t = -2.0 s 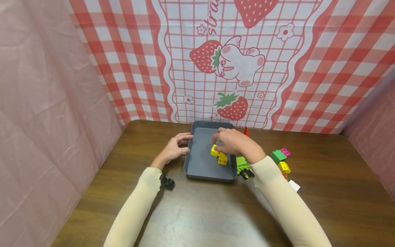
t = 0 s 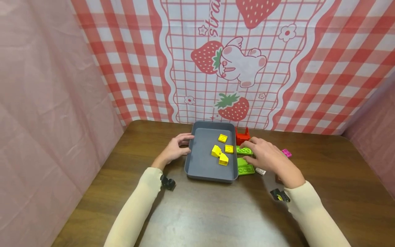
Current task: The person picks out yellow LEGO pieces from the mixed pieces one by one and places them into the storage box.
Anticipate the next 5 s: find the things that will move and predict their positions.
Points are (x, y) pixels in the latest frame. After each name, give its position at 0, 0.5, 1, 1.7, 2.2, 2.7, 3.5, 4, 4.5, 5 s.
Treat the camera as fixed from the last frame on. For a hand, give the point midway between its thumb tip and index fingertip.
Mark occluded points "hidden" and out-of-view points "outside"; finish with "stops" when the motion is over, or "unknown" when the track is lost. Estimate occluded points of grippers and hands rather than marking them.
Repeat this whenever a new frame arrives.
yellow LEGO brick: (285, 169) (285, 169) (285, 169) (285, 169) (283, 167) (282, 165) (282, 165) (282, 165) (283, 160) (279, 152)
right hand: (245, 154) (260, 155) (272, 153) (280, 165) (280, 168) (278, 170) (281, 170) (281, 169) (282, 165) (276, 155)

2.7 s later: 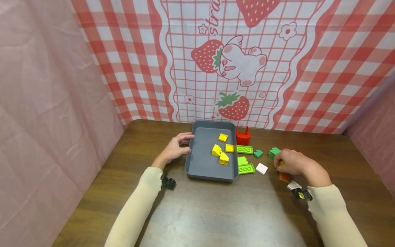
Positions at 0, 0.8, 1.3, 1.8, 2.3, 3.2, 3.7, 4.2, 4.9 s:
yellow LEGO brick: (282, 164) (282, 164) (283, 164) (283, 159) (280, 151) (273, 148) (270, 146) (267, 140) (261, 133)
right hand: (279, 169) (281, 169) (282, 168) (282, 164) (277, 154) (269, 151) (267, 150) (264, 144) (259, 137)

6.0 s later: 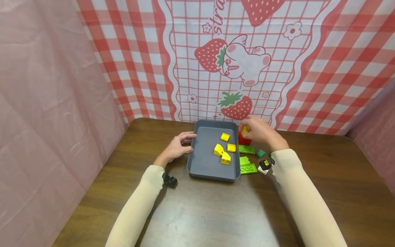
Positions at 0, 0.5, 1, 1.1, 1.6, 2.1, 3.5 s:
yellow LEGO brick: (246, 130) (235, 129) (224, 130) (223, 129) (214, 131) (210, 136) (213, 143)
right hand: (244, 134) (234, 134) (224, 134) (222, 134) (214, 136) (211, 141) (215, 148)

